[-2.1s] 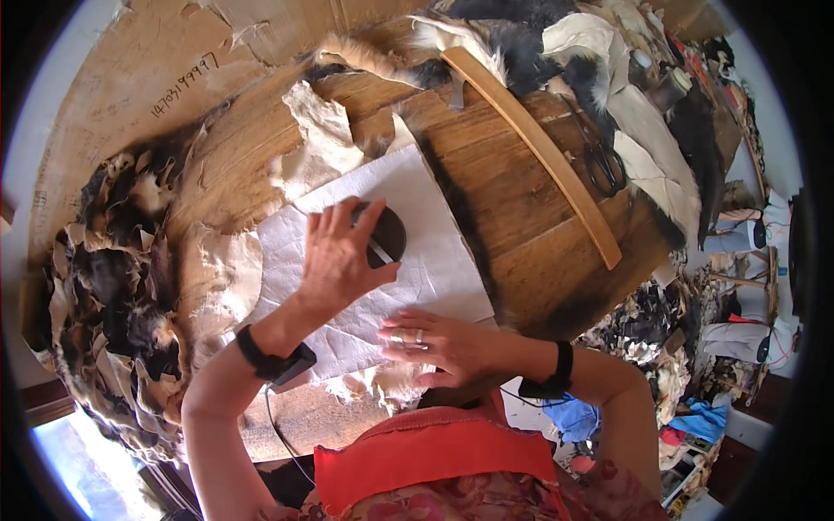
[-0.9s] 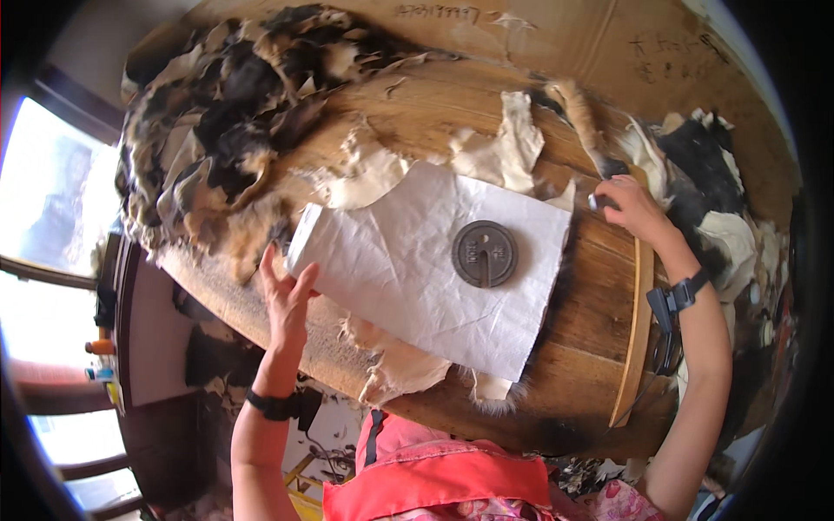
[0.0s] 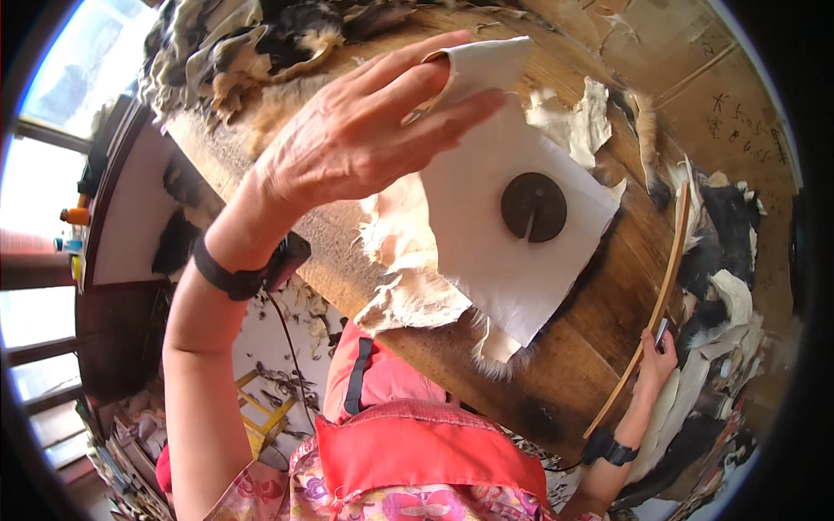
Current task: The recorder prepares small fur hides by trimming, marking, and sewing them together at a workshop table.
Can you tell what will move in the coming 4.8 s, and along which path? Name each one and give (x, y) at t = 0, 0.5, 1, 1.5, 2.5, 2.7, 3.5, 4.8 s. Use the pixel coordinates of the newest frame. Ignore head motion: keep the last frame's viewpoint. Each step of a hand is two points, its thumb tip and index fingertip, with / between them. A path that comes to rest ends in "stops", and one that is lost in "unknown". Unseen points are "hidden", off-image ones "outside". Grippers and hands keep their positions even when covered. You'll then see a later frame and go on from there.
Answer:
white paper pattern with printed back: (482, 215) (469, 178) stops
long wooden ruler: (662, 306) (502, 251) (493, 237) stops
fan-shaped steel knife: (661, 337) (565, 308) (449, 219) (387, 205) (423, 225) (439, 243) (472, 277) (535, 325)
ragged cream hide scrap: (407, 280) (407, 280) (407, 291) (410, 294) (415, 298) (415, 292) (385, 278) (363, 221)
small hide offcut with gray fur fringe: (496, 348) (496, 348) (496, 348) (496, 348) (496, 348) (496, 348) (496, 348) (494, 410)
left hand: (421, 137)/(480, 96) (329, 198)/(323, 184) (382, 231)/(377, 235) (383, 237)/(383, 244) (376, 247)/(373, 243) (379, 253)/(378, 249) (277, 240)/(251, 225) (481, 402)/(486, 390)
right hand: (646, 331)/(653, 326) (551, 308)/(562, 277) (452, 208)/(431, 227) (386, 223)/(386, 221) (408, 240)/(403, 235) (427, 257)/(423, 250) (463, 283)/(459, 292) (515, 333)/(519, 343)

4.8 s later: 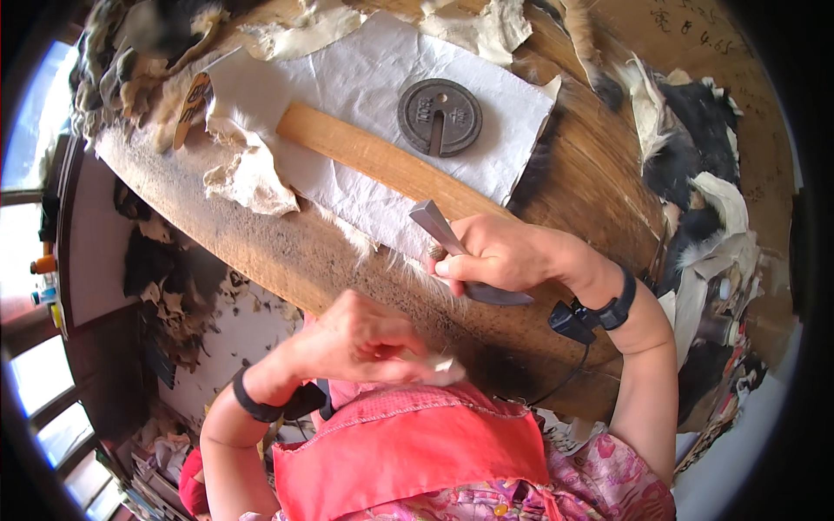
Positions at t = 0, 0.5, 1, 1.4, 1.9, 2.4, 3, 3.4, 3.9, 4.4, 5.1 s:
white paper pattern with printed back: (371, 117) (371, 117) (371, 117) (367, 135) (372, 148) (365, 149) (362, 135) (360, 131) (382, 99) (376, 84) (376, 84)
long wooden ruler: (424, 182) (448, 202) (573, 150) (591, 172) (591, 172) (591, 172) (582, 153) (580, 139) (587, 148) (499, 192) (515, 194)
fan-shaped steel knife: (456, 254) (504, 234) (595, 201) (608, 216) (608, 216) (608, 216) (601, 215) (602, 208) (619, 261) (550, 260) (468, 228)
large pieced fur hide panel: hidden hidden hidden hidden hidden hidden hidden hidden (356, 187) (364, 176) (372, 177)
small hide offcut with gray fur fringe: (440, 369) (357, 332) stops
left hand: (416, 361)/(417, 345) (390, 260)/(411, 243) (374, 229)/(382, 214) (313, 85)/(300, 62) (313, 57)/(296, 70) (312, 57)/(296, 67) (274, 201)/(289, 158) (240, 156)/(254, 138) (294, 69)/(283, 74) (367, 232)/(396, 206) (364, 236)/(389, 214)
right hand: (442, 270)/(455, 283) (488, 244)/(504, 213) (574, 196)/(596, 172) (545, 217)/(549, 215) (480, 251)/(478, 259) (479, 251)/(477, 260) (593, 223)/(615, 213) (593, 209)/(613, 198) (601, 269)/(629, 241) (546, 270)/(567, 257) (445, 222)/(428, 213)

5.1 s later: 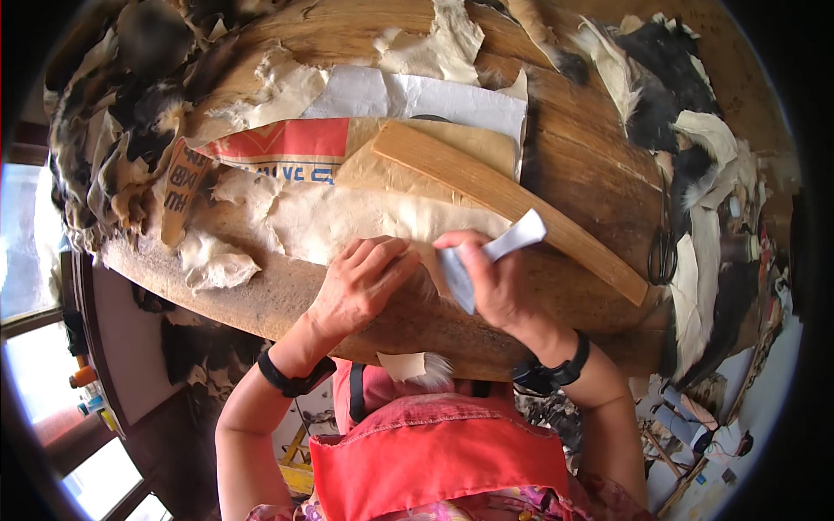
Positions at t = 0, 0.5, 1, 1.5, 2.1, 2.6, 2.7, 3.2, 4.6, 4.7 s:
fan-shaped steel knife: (489, 254) (471, 277) (592, 223) (491, 261) (475, 283) (462, 268) (456, 263) (459, 224) (506, 256) (489, 268)
large pieced fur hide panel: (384, 221) (390, 231) (358, 212) (385, 233) (384, 228) (384, 227) (382, 225) (372, 214) (366, 230) (366, 230)
left hand: (395, 281)/(413, 255) (416, 318)/(429, 300) (423, 235)/(423, 235) (421, 316)/(439, 290) (431, 309)/(435, 295) (434, 295)/(434, 286) (433, 295)/(432, 286) (400, 250)/(402, 248) (373, 360)/(410, 312) (376, 342)/(411, 296)
right hand: (466, 250)/(447, 245) (442, 268)/(433, 246) (594, 204)/(555, 181) (472, 248)/(450, 236) (449, 272)/(437, 253) (441, 267)/(433, 250) (435, 260)/(429, 242) (429, 230)/(421, 222) (487, 265)/(507, 266) (474, 268)/(495, 267)

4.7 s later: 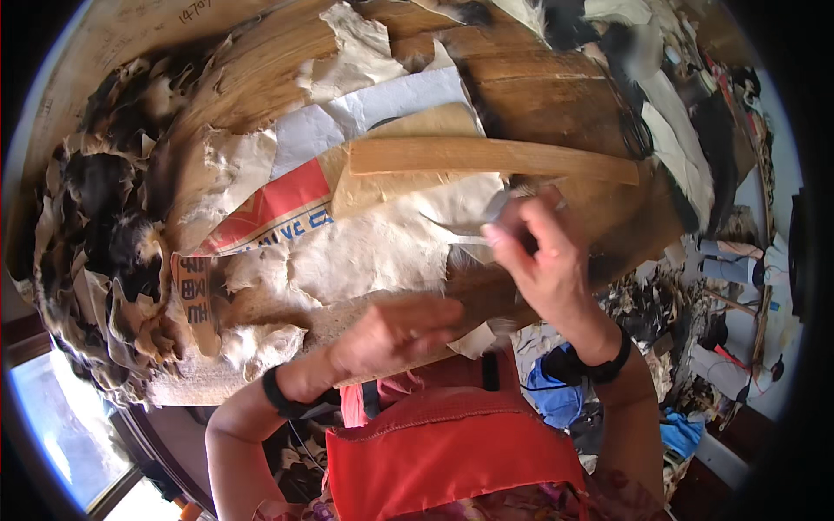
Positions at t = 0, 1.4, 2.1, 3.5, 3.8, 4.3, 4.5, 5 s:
long wooden ruler: (499, 156) (499, 156) (499, 156) (499, 156) (499, 156) (482, 158) (470, 155) (439, 143)
fan-shaped steel knife: (508, 221) (388, 268) (391, 255) (405, 254) (428, 307) (575, 170) (564, 185) (477, 121)
large pieced fur hide panel: (382, 247) (385, 225) (381, 240) (369, 246) (397, 248) stops
left hand: (442, 336)/(450, 281) (423, 269)/(425, 264) (417, 234)/(408, 229) (426, 233)/(416, 230) (470, 271)/(464, 241) (392, 200)/(378, 164) (391, 174)/(381, 142) (402, 159)/(386, 125)
right hand: (492, 228)/(509, 218) (447, 266)/(450, 263) (521, 318)/(524, 307) (456, 247)/(456, 248) (462, 310)/(435, 274) (554, 191)/(561, 156) (550, 203)/(560, 172) (470, 131)/(480, 124)

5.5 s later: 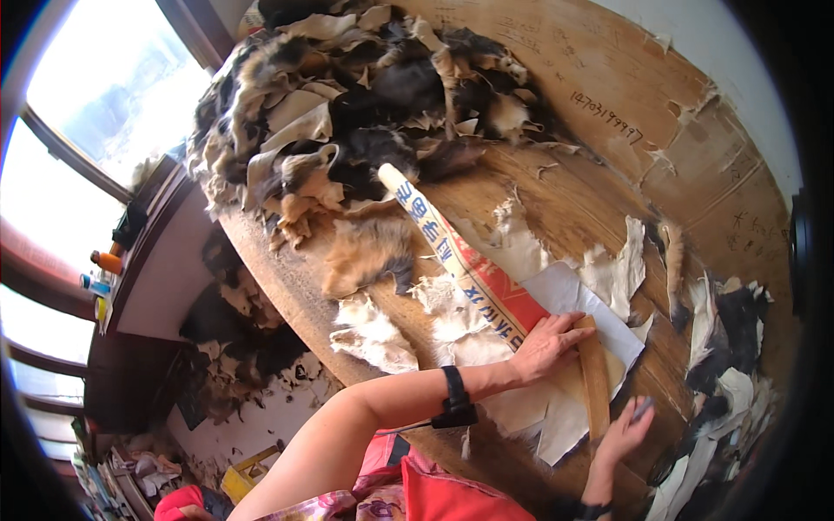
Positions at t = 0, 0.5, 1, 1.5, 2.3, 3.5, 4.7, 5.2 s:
long wooden ruler: (596, 384) (595, 390) (596, 386) (598, 380) (607, 388) (611, 351) (595, 346) (595, 346)
fan-shaped steel knife: (640, 412) hidden hidden hidden (632, 438) (640, 394) hidden hidden
gray-tan fur scrap: (310, 189) (310, 189) (310, 189) (310, 189) (310, 189) (310, 189) (358, 245) (352, 222)
left hand: (569, 354)/(589, 326) (567, 344)/(585, 323) (562, 345)/(584, 320) (562, 351)/(585, 321) (553, 350)/(575, 314) (557, 351)/(576, 305) (349, 260)/(358, 252) (278, 185)/(268, 168)
right hand: (635, 408)/(642, 406) (635, 440)/(641, 437) (629, 427)/(634, 425) (633, 424)/(635, 423) (620, 437)/(631, 434) (622, 402)/(641, 377) (489, 361)/(490, 342) (374, 297)/(378, 241)

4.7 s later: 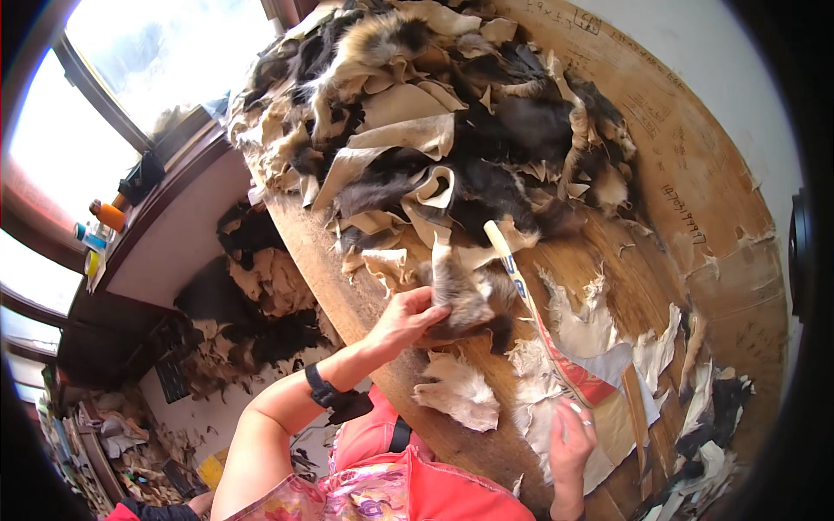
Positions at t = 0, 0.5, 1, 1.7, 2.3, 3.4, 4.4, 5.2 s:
gray-tan fur scrap: (459, 289) (468, 269) stops
black fur scrap: (391, 189) (391, 189) (391, 189) (391, 189) (391, 189) (413, 172) (437, 178) (420, 180)
left hand: (450, 307)/(457, 297) (376, 194)/(369, 170) (298, 149)/(290, 149) (326, 185)/(331, 175) (305, 176)/(302, 171) (387, 223)/(391, 203) (404, 159)/(401, 165) (358, 233)/(359, 226)
right hand: (556, 421)/(563, 406) (472, 351)/(494, 298) (472, 360)/(478, 328) (468, 366)/(469, 343) unknown

